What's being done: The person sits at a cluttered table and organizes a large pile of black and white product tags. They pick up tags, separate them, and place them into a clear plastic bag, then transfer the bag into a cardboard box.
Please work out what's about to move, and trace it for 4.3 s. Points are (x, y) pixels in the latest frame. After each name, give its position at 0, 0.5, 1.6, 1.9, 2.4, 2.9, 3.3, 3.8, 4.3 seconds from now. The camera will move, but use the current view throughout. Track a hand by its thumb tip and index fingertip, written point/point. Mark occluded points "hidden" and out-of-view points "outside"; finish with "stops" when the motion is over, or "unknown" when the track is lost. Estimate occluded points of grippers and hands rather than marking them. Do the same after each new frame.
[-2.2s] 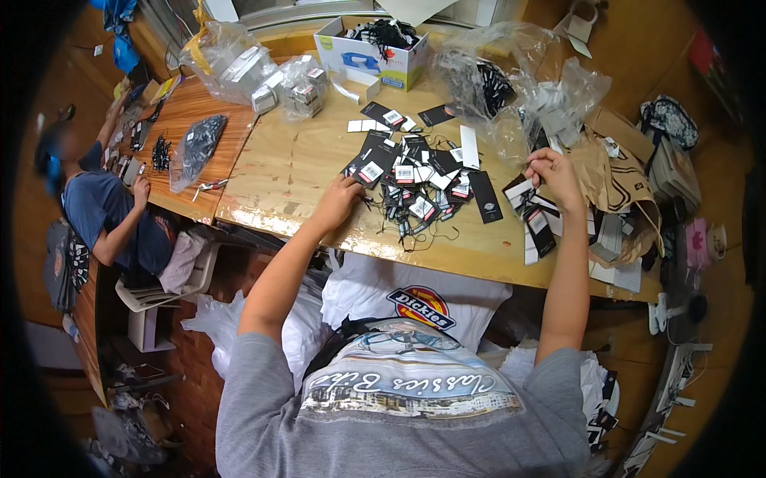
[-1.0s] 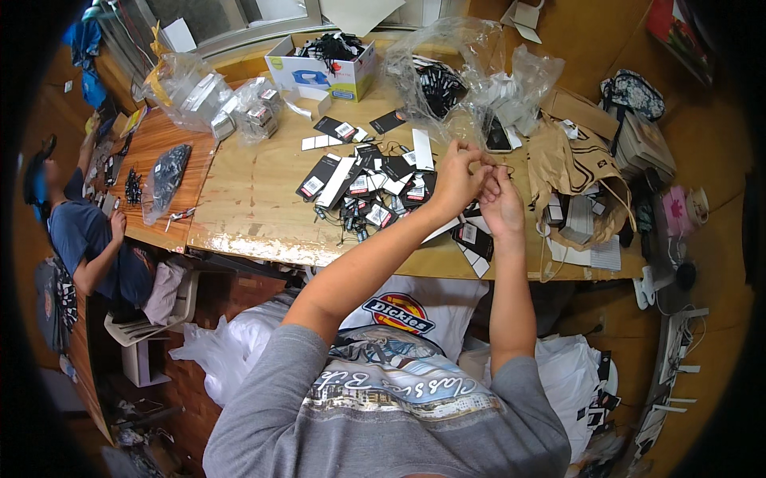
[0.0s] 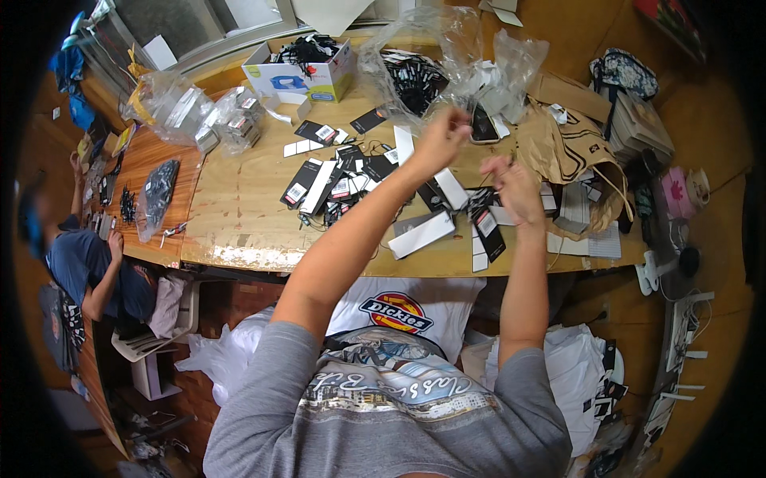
bundle of black and white tags: (485, 227) (513, 190) (483, 205) (496, 196) (485, 201) (501, 203) (495, 189) (519, 182) (481, 199)
left hand: (468, 128)/(465, 120) (374, 169)/(386, 146) (379, 160)/(385, 154) (366, 181)/(381, 179) (403, 251)/(405, 241) (448, 179)/(443, 180) (438, 217)/(443, 209) (440, 205)/(439, 199) (507, 123)/(504, 118)
right hand: (498, 156)/(488, 167) (552, 116)/(537, 126) (462, 161)/(465, 153) (484, 162)/(495, 134) (497, 160)/(496, 159) (442, 191)/(444, 190) (488, 124)/(478, 138) (586, 106)/(572, 119) (509, 131)/(498, 111)

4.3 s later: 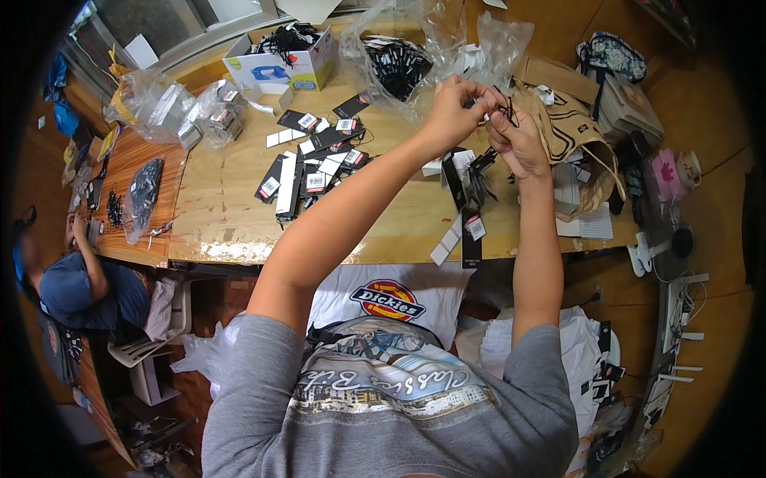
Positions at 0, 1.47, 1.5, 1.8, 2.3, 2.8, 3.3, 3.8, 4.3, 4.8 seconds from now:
bundle of black and white tags: (469, 182) (441, 191) (440, 191) (401, 192) (411, 198) (409, 180) (387, 223) (380, 312) (359, 296) (386, 292)
black tag with segmented white label: (464, 239) (464, 239) (464, 239) (464, 239) (464, 239) (464, 239) (464, 239) (464, 239) (458, 243) (438, 227)
left hand: (494, 105)/(490, 100) (478, 121)/(474, 135) (471, 118)/(468, 130) (459, 140)/(451, 149) (443, 156)/(434, 173) (418, 153)/(439, 117) (354, 185)/(417, 160) (387, 306)/(420, 269) (358, 283)/(378, 257) (380, 266)/(397, 258)
right hand: (496, 112)/(484, 93) (508, 81)/(497, 86) (502, 85)/(491, 88) (471, 139)/(469, 106) (480, 121)/(483, 127) (430, 57)/(435, 75) (402, 60)/(407, 79) (413, 176)/(418, 189) (422, 275)/(462, 230) (451, 245)/(452, 218)

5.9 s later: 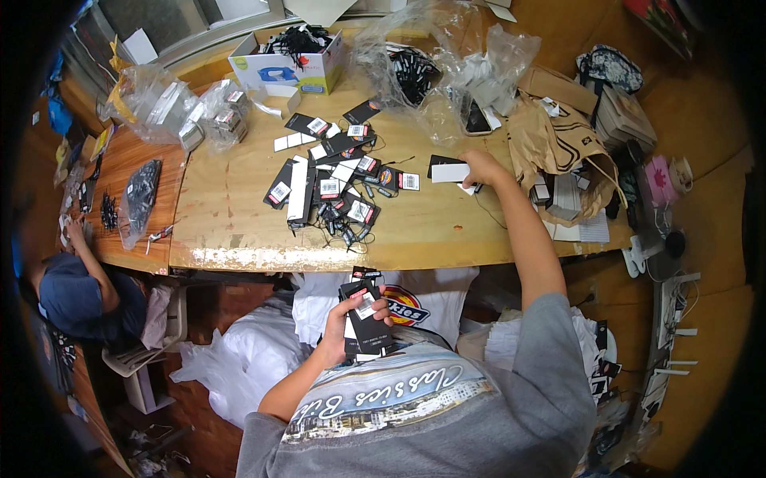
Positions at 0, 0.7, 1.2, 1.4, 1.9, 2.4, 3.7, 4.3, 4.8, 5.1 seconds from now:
bundle of black and white tags: (365, 318) (356, 319) (320, 323) (306, 323) (302, 315) (299, 310) (303, 313) (296, 265) (292, 296) (231, 298)
black tag with plain white label: (452, 172) (352, 306) hidden hidden hidden hidden hidden hidden hidden hidden
black logo tag with long white strip: (298, 190) (298, 190) (298, 190) (304, 200) (294, 187) (290, 200) (307, 88) (286, 177) (285, 289) hidden
left hand: (361, 297)/(382, 290) (324, 287)/(358, 283) (318, 326)/(326, 290) (300, 324)/(314, 293) (295, 313)/(309, 283) (293, 310)/(306, 280) (293, 306)/(308, 281) (266, 249)/(290, 227) (291, 294)/(291, 266) (213, 295)/(218, 266)
right hand: (469, 187)/(463, 163) (364, 284)/(356, 283) (318, 203)/(293, 205) (322, 191)/(289, 185) (304, 162)/(296, 169) (317, 209)/(274, 197) (305, 95)/(304, 77) (266, 166)/(269, 155) (296, 224)/(291, 220) (315, 123)/(305, 120)

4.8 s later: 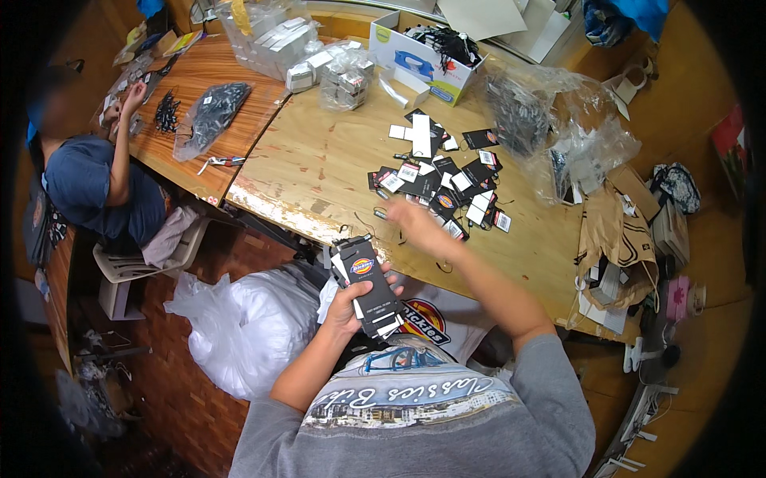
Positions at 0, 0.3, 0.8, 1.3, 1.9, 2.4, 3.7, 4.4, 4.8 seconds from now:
bundle of black and white tags: (369, 287) (308, 266) (361, 247) (426, 227) (399, 234) (398, 241) (401, 258) (405, 261) (385, 271)
tag with plain white strip: (421, 135) (421, 135) (440, 149) (429, 194) (401, 216) (402, 225) (407, 249) (414, 253) hidden
black barcode tag: (430, 125) (430, 125) (430, 125) (430, 125) (423, 139) (419, 145) (402, 162) (445, 114) (392, 264)
left hand: (373, 285)/(375, 256) (290, 256)/(304, 227) (355, 237)/(369, 215) (417, 210)/(436, 209) (402, 228)/(416, 225) (396, 235)/(411, 232) (397, 248)/(417, 248) (392, 241)/(421, 245) (358, 251)/(389, 241)
right hand: (393, 218)/(386, 210) (435, 128)/(426, 121) (454, 155)/(441, 142) (428, 195)/(430, 173) (423, 162)/(431, 149) (426, 165)/(429, 149) (400, 186)/(411, 165) (435, 120)/(435, 109) (406, 286)/(394, 277)

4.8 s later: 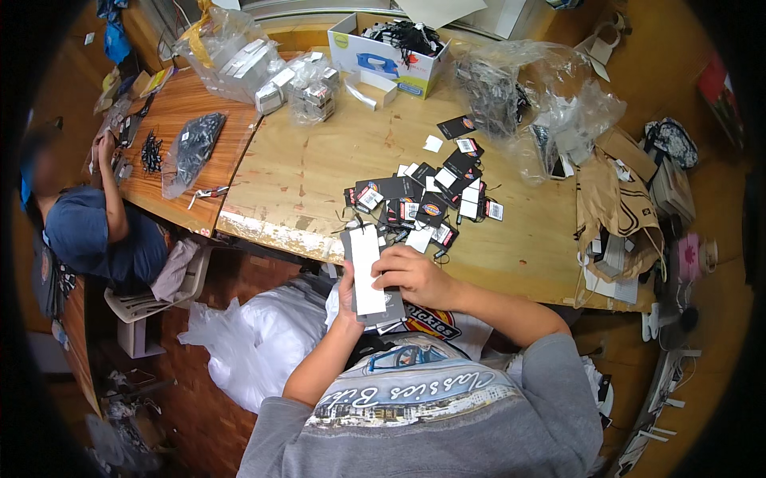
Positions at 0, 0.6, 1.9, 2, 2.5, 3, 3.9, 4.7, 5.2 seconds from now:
bundle of black and white tags: (372, 278) (345, 292) (346, 284) (350, 283) (373, 266) (354, 273) hidden (370, 279) (376, 283)
black barcode tag: (383, 189) (370, 194) (454, 119) (465, 123) (375, 253) (354, 268) hidden (371, 276) (376, 278)
black barcode tag with white strip: hidden hidden (409, 187) (409, 187) (409, 187) (397, 188) (401, 176) (456, 127) (425, 178)
left hand: (343, 262)/(374, 247) (335, 289)/(355, 263) (335, 279)/(357, 253) (340, 275)/(361, 252) (356, 251)/(373, 237) (345, 270)/(361, 246) unknown
right hand: (394, 290)/(379, 284) (386, 205)/(380, 180) (456, 105)/(452, 98) (461, 109)/(449, 94) (369, 240)/(373, 222) (410, 207)/(396, 179) (411, 184)/(400, 164) (465, 141)/(456, 121) (425, 188)/(439, 165)

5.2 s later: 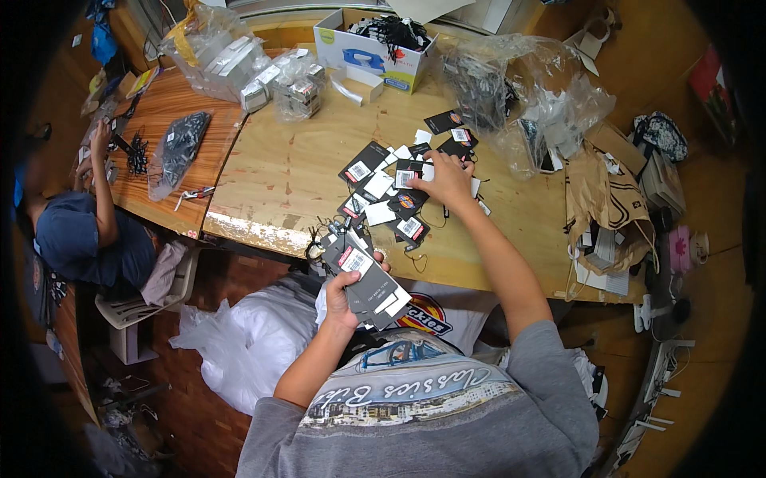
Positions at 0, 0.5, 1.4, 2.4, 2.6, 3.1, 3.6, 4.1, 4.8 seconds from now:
bundle of black and white tags: (366, 281) (368, 281) (365, 282) (366, 282) (366, 283) (364, 272) (373, 277) (380, 281) (394, 263)
black barcode tag with white strip: (414, 173) (429, 163) (418, 173) (415, 158) (433, 136) (447, 138) (464, 144) (473, 163) (410, 236)
left hand: (357, 276)/(375, 256) (358, 277)/(376, 257) (356, 278)/(376, 256) (359, 278)/(376, 256) (359, 279)/(375, 256) (356, 268)/(371, 246) (365, 272)/(382, 253) (371, 275)/(384, 253) (381, 247)/(402, 237)
right hand: (414, 184)/(428, 161) (432, 163)/(430, 149) (415, 170)/(404, 159) (419, 173)/(423, 152) (434, 148)/(430, 127) (447, 134)/(427, 125) (476, 135)/(455, 126) (463, 165)/(459, 160) (399, 226)/(401, 210)

